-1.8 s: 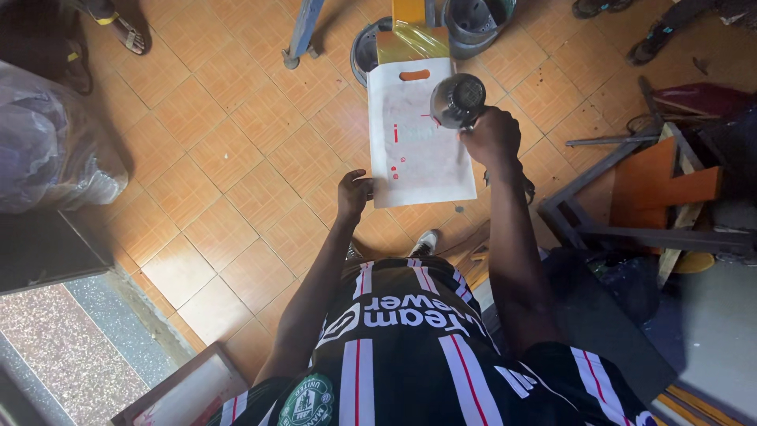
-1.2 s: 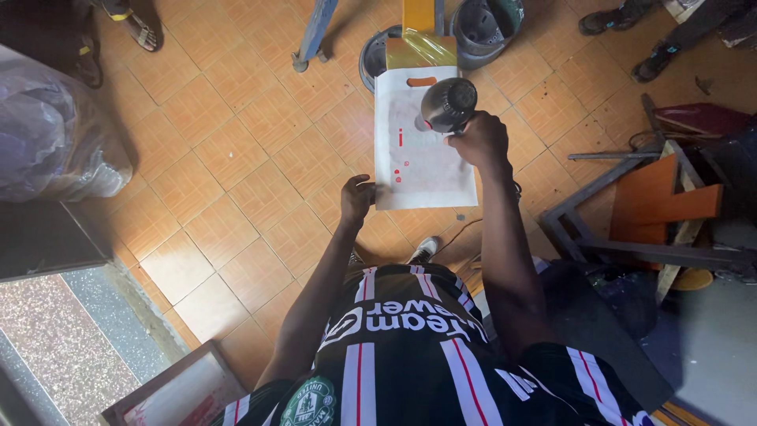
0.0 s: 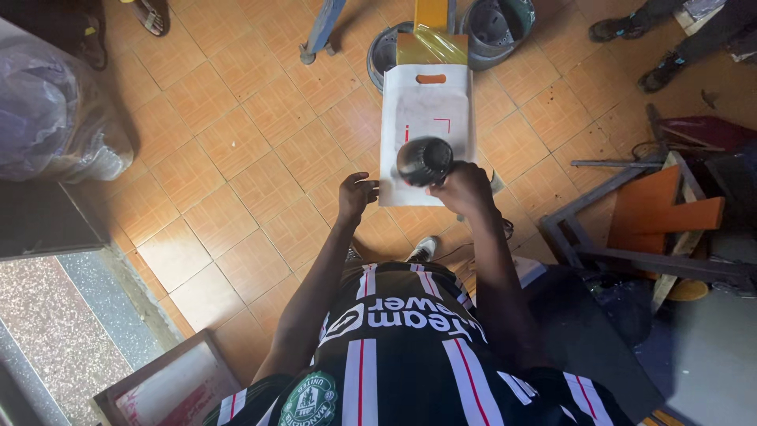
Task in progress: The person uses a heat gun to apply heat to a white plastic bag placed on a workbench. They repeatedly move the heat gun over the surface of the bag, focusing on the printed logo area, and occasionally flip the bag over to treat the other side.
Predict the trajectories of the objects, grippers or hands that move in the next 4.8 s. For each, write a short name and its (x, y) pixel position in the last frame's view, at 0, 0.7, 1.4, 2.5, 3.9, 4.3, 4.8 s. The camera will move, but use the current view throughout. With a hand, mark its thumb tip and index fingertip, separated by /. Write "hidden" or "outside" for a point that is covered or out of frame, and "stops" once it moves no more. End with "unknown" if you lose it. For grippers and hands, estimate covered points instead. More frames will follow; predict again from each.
black hair dryer (heat gun): (425, 162) (441, 156) (419, 120) (421, 132) (463, 151) (458, 119) (473, 124)
left hand: (372, 183)/(367, 174) (383, 195)/(374, 185) (370, 195)/(360, 189) (360, 182)/(357, 177) (428, 207)/(426, 181) (410, 199)/(391, 167) (395, 184)/(369, 167)
right hand: (431, 186)/(440, 186) (445, 179)/(455, 182) (423, 146)/(435, 143) (432, 160)/(439, 155) (459, 179)/(470, 180) (457, 144)/(468, 145) (472, 149)/(481, 148)

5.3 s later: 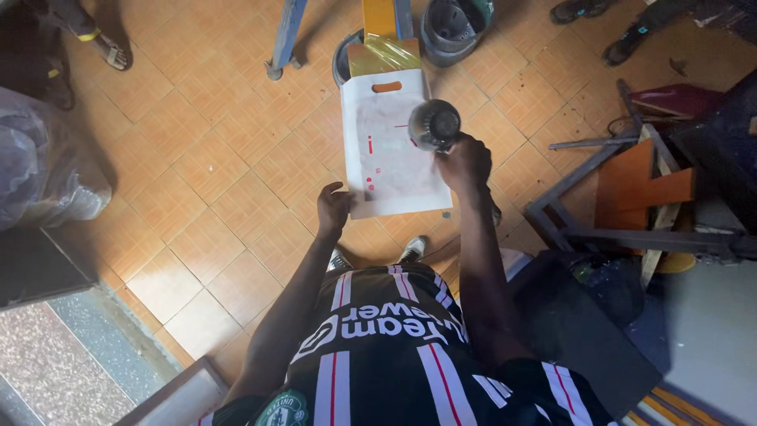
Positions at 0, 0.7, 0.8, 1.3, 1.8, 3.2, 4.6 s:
black hair dryer (heat gun): (434, 125) (389, 172) (390, 175) (400, 171) (405, 176) (378, 124) (381, 153)
white bag with red print: (393, 144) (390, 139) (390, 139) (365, 138) (181, 95) hidden hidden
white bag with red print: hidden hidden hidden hidden (680, 2) (363, 153) (371, 150)
left hand: (351, 195)/(341, 183) (333, 188)/(329, 184) (332, 187)/(332, 184) (339, 176)/(344, 177) (356, 164)/(367, 166) (327, 196)/(324, 186) (332, 198)/(327, 190)
right hand: (438, 155)/(445, 154) (396, 195)/(408, 195) (390, 199)/(406, 198) (393, 196)/(402, 185) (387, 201)/(398, 186) (385, 150)/(397, 146) (388, 182)/(403, 176)

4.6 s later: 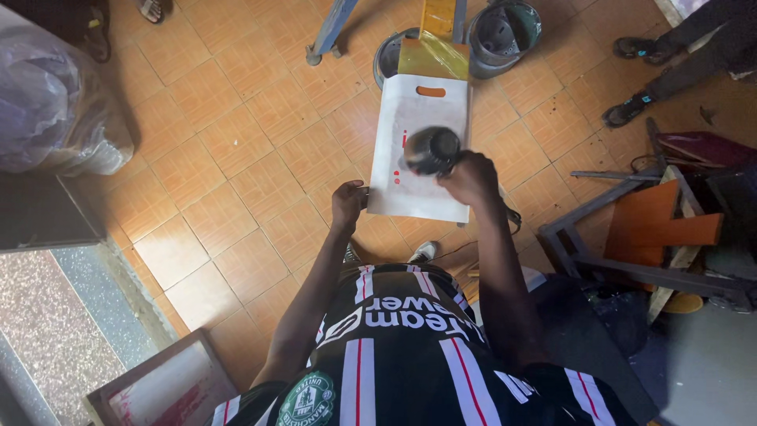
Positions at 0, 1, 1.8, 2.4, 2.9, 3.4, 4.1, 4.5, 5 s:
black hair dryer (heat gun): (432, 151) (454, 156) (493, 133) (479, 115) (470, 117) (435, 120) (449, 156) (442, 169) (454, 178)
white bag with red print: (420, 147) (433, 148) (432, 150) (432, 149) (432, 150) (429, 148) (389, 138) (266, 88) (266, 88)
left hand: (366, 190)/(362, 182) (379, 190)/(370, 188) (377, 195)/(368, 193) (374, 194)/(365, 193) (373, 193)/(366, 195) (369, 190)/(361, 191) (342, 170)/(339, 173) (401, 166)/(413, 175) (402, 161)/(411, 160)
right hand: (435, 180)/(448, 177) (451, 181)/(470, 177) (489, 161)/(499, 156) (474, 146)/(482, 143) (467, 148)/(474, 143) (439, 148)/(448, 144) (441, 180)/(455, 176) (419, 195)/(426, 193) (424, 207)/(432, 203)

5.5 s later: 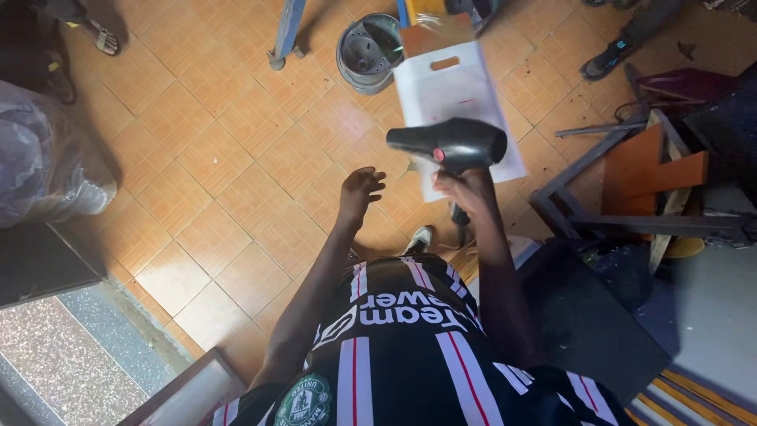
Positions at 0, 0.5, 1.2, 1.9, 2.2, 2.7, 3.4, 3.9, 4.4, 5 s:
black hair dryer (heat gun): (455, 143) (394, 114) (373, 111) (375, 111) (380, 144) (378, 148) (400, 99) (416, 101) (417, 96) (404, 94)
white bag with red print: (457, 111) (376, 134) stops
left hand: (378, 174)/(374, 170) (340, 181)/(336, 177) (335, 188)/(334, 179) (337, 191)/(334, 182) (336, 190)/(332, 184) (334, 194)/(328, 185) (333, 193)/(329, 186) (332, 190)/(328, 182) stops
right hand: (429, 175)/(437, 171) (393, 147)/(406, 140) (377, 140)/(395, 134) (384, 141)/(396, 132) (389, 173)/(405, 165) (388, 170)/(401, 174) (405, 131)/(415, 124) (422, 135)/(431, 126) (424, 132)/(432, 124) (411, 129)/(417, 120)

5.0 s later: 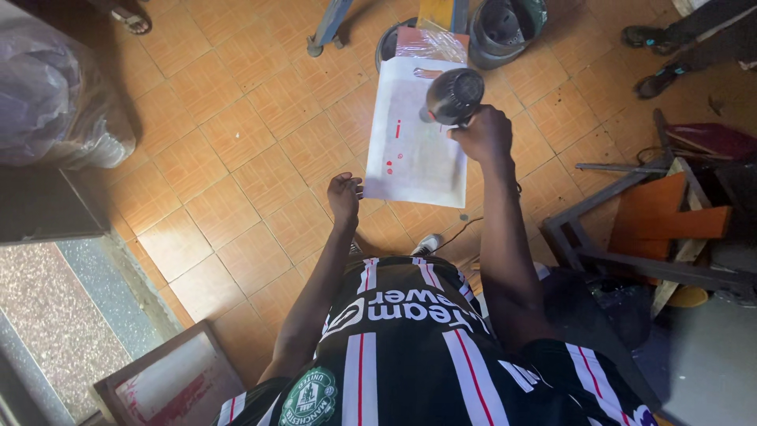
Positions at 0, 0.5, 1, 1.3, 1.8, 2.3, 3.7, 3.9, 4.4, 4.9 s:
black hair dryer (heat gun): (454, 97) (441, 105) (428, 146) (419, 160) (427, 155) (421, 154) (438, 142) (453, 143) (488, 152) (538, 173)
white bag with red print: (418, 131) (424, 133) (423, 127) (426, 126) (424, 127) (421, 125) (420, 127) (418, 128) (295, 88) (295, 88)
left hand: (356, 181)/(350, 174) (367, 182)/(361, 176) (362, 180)/(356, 173) (365, 179)/(359, 171) (361, 181)/(355, 175) (351, 176)/(343, 162) (382, 181)/(386, 175) (383, 185)/(380, 170) (408, 185)/(407, 183) (426, 180)/(427, 180)
right hand: (455, 133)/(461, 125) (442, 138)/(450, 130) (435, 175)/(443, 170) (421, 184)/(435, 184) (431, 178)/(443, 181) (425, 179)/(438, 181) (438, 168)/(451, 168) (449, 171)/(462, 172) (456, 168)/(464, 169) (498, 191)/(501, 192)

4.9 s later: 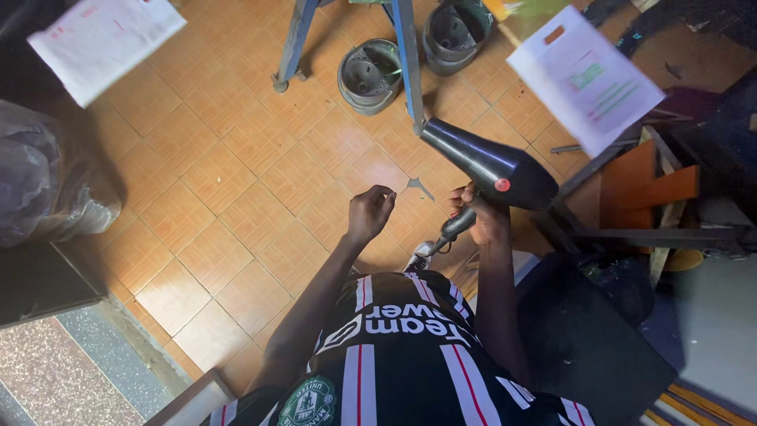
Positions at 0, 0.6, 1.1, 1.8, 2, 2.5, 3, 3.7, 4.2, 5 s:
black hair dryer (heat gun): (494, 169) (480, 150) (399, 132) (391, 129) (400, 123) (414, 130) (413, 146) (383, 149) (397, 172) (411, 181)
white bag with green and red iCare logo: (585, 80) (397, 151) (371, 153) (371, 153) (373, 152) (380, 151) stops
left hand: (392, 194)/(393, 194) (368, 193)/(365, 195) (331, 189)/(335, 191) (335, 185)/(339, 190) (335, 185)/(340, 190) (338, 187)/(343, 189) (339, 189)/(344, 190) (343, 195)/(342, 191) (345, 201)/(337, 194) (341, 203)/(335, 196)
right hand: (461, 193)/(464, 193) (461, 179)/(470, 177) (387, 160)/(411, 157) (388, 155)/(399, 157) (403, 150)/(411, 150) (419, 157)/(426, 156) (413, 174)/(424, 172) (385, 171)/(399, 170) (400, 193)/(416, 192) (415, 206)/(427, 204)

